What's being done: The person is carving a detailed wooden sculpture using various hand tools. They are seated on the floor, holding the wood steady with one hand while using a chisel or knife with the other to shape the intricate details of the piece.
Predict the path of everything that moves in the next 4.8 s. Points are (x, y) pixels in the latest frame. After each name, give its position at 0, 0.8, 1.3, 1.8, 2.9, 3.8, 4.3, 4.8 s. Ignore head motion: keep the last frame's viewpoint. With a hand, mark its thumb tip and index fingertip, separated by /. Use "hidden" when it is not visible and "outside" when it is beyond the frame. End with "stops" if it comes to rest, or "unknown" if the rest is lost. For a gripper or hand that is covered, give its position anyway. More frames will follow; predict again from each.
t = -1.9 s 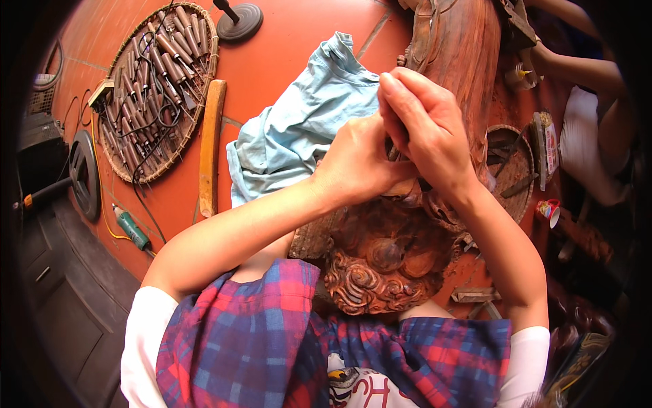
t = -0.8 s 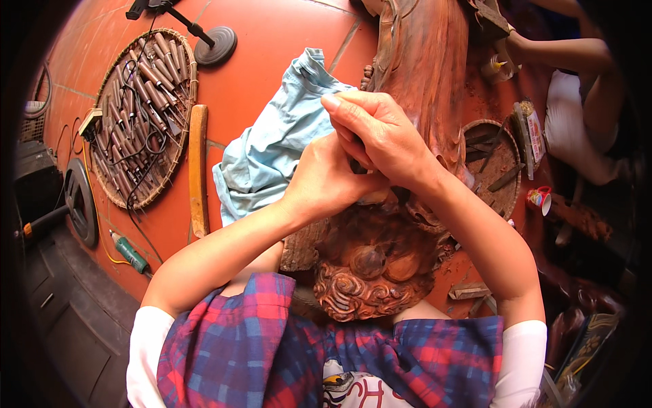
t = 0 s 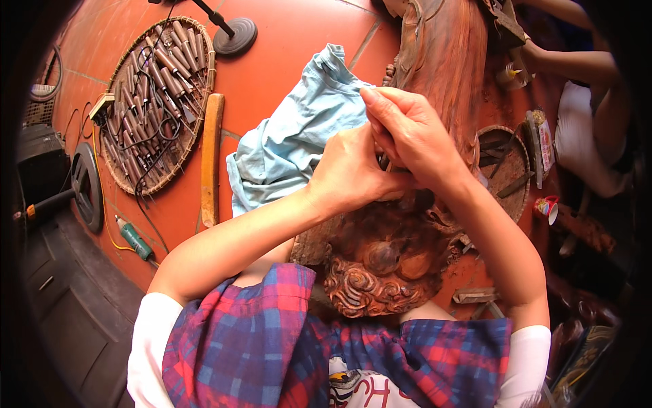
round-ended steel scraper: (383, 160) (453, 128) (430, 139) (441, 133) (529, 235) (467, 230) (477, 221) (512, 241)
left hand: (408, 177)/(391, 150) (420, 175)/(414, 115) (422, 184)/(421, 125) (422, 173)/(419, 123) (250, 187)/(255, 172) (255, 236)/(262, 232) (255, 242)/(261, 250) (247, 237)/(252, 246)
right hand: (361, 96)/(377, 129) (470, 64)/(439, 93) (436, 84)/(422, 123) (453, 78)/(436, 123) (522, 244)/(518, 228) (441, 218)/(439, 211) (455, 227)/(457, 212) (498, 233)/(499, 240)

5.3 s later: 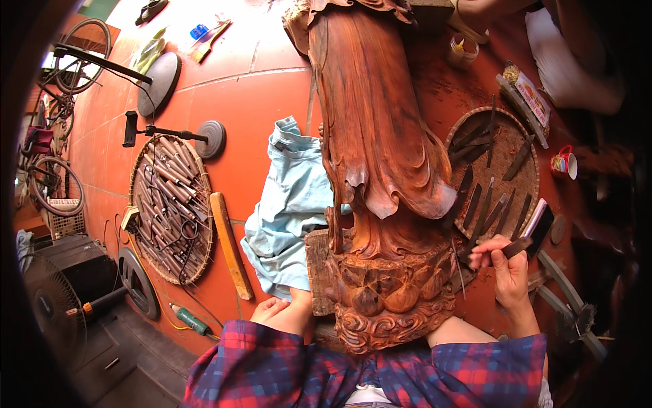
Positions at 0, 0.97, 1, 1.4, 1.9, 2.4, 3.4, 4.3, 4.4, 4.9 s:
round-ended steel scraper: (501, 252) (478, 272) (479, 271) (476, 262) (458, 263) (457, 263) (469, 253) (456, 258) (457, 259) (459, 254)
left hand: (288, 303)/(296, 309) (296, 299)/(302, 304) (295, 296)/(299, 301) (311, 276)/(313, 262) (337, 285)/(330, 240) (342, 279)/(331, 240) (354, 270)/(356, 246) (341, 272)/(332, 247) (338, 271)/(332, 246) (305, 275)/(314, 271)
right hand: (491, 249)/(475, 253) (453, 289)/(464, 254) (453, 288)/(465, 253) (446, 288)/(464, 241) (430, 291)/(451, 242) (430, 287)/(445, 244) (454, 270)/(453, 260) (438, 272)/(435, 263) (440, 270)/(438, 262) (451, 258)/(442, 262)

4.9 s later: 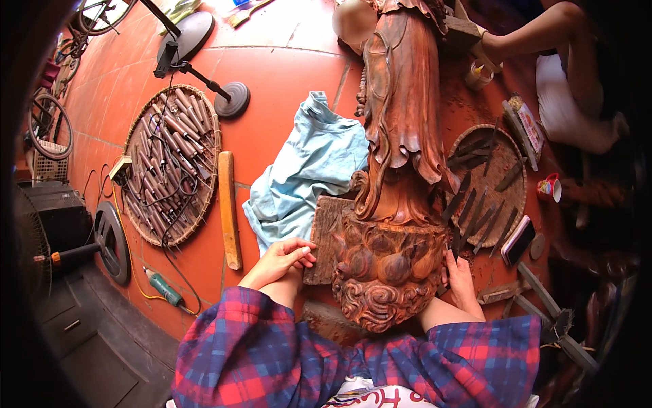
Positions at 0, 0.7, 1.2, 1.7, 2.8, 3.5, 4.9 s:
carved wooden statue: (402, 161) (404, 150) (411, 145) (409, 140) stops
round-ended steel scraper: (454, 247) (453, 232) (466, 230) (470, 235) (512, 226) (520, 211) (520, 211)
wide dark pointed blade: (467, 207) (467, 207) (467, 207) (467, 207) (467, 207) (469, 205) (510, 100)
left hand: (308, 248)/(315, 247) (299, 247)/(306, 252) (290, 247)/(294, 247) (278, 246)/(286, 240) (280, 242)/(285, 239) (284, 244)/(288, 240) (546, 149)/(458, 108)
right hand: (446, 250)/(435, 255) (442, 253)/(436, 272) (433, 256)/(424, 272) (429, 256)/(424, 272) (498, 229)/(495, 232) (455, 214)/(463, 220) (489, 130)/(494, 118)

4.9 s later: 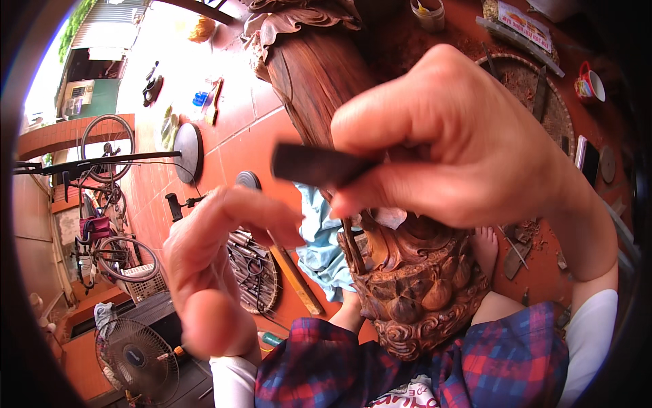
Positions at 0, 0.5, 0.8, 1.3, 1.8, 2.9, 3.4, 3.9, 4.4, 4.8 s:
wide dark pointed blade: (326, 165) (324, 213) (325, 187) (433, 209) (415, 205) stops
left hand: (307, 312)/(296, 211) (354, 222)/(339, 192) (350, 217)/(361, 208) (476, 338)/(506, 287) (485, 300)/(498, 234) (476, 286)/(483, 211) (478, 288)/(479, 204) (476, 293)/(475, 205) (477, 297)/(472, 204) (477, 303)/(479, 210)
right hand: (357, 199)/(354, 176) (275, 202)/(280, 219) (342, 186)/(291, 173) (439, 196)/(445, 191) (419, 196)/(425, 195) (414, 192)/(412, 186) (414, 192)/(412, 178) (414, 191)/(412, 176) (411, 188)/(407, 172) (413, 188)/(408, 169)

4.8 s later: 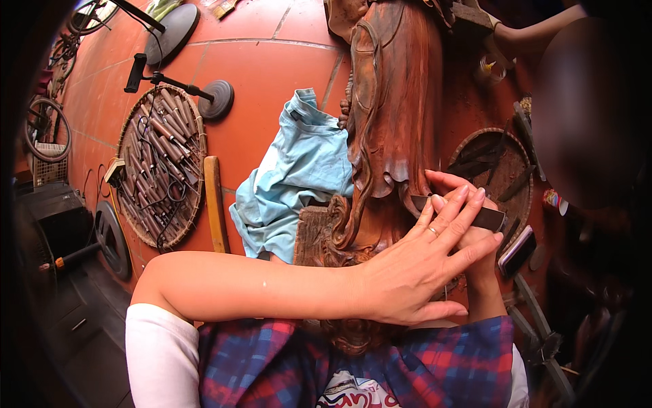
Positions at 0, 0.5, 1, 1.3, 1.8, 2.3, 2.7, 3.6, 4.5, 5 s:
round-ended steel scraper: (497, 244) (497, 244) (497, 244) (497, 244) (497, 244) (497, 244) (497, 244) (496, 238) (494, 245) (489, 310)
wide dark pointed blade: (458, 211) (457, 215) (458, 222) (495, 219) (466, 222) stops
left hand: (464, 311)/(502, 238) (458, 309)/(497, 235) (455, 308)/(495, 234) (431, 315)/(478, 257) (340, 311)/(341, 305) (304, 316)/(308, 300) (324, 313)/(350, 269) (322, 310)/(357, 281) (338, 313)/(383, 285) (354, 290)/(379, 278)
right hand: (439, 195)/(437, 177) (435, 201)/(434, 183) (433, 203)/(433, 190) (473, 205)/(478, 205) (466, 218)/(472, 229) (428, 288)/(431, 272) (409, 308)/(434, 270) (486, 244)/(484, 244) (493, 244)/(498, 250) (502, 329)/(493, 313)

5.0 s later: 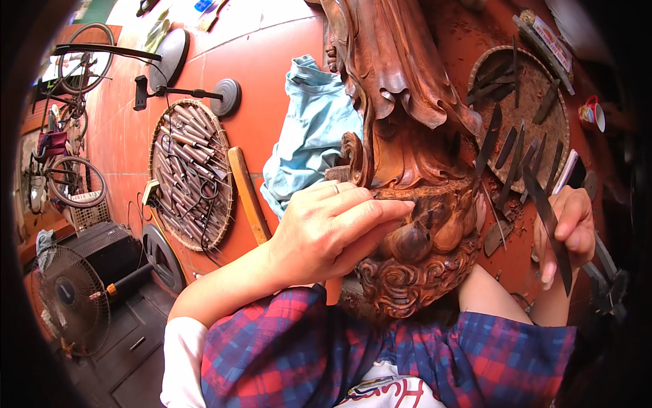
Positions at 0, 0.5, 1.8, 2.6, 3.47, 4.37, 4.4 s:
round-ended steel scraper: (548, 224) (469, 234) (394, 156) (418, 140) (409, 139) stops
left hand: (381, 229)/(404, 206) (414, 225)/(435, 199) (384, 166)/(404, 134) (374, 160)/(395, 129) (380, 164)/(391, 138) (387, 171)/(400, 143) (384, 167)/(397, 137)
right hand: (569, 250)/(554, 227) (478, 245)/(453, 213) (364, 264)/(392, 238) (356, 259)/(376, 236) (367, 264)/(392, 244) (370, 259)/(398, 242) (366, 255)/(395, 238)

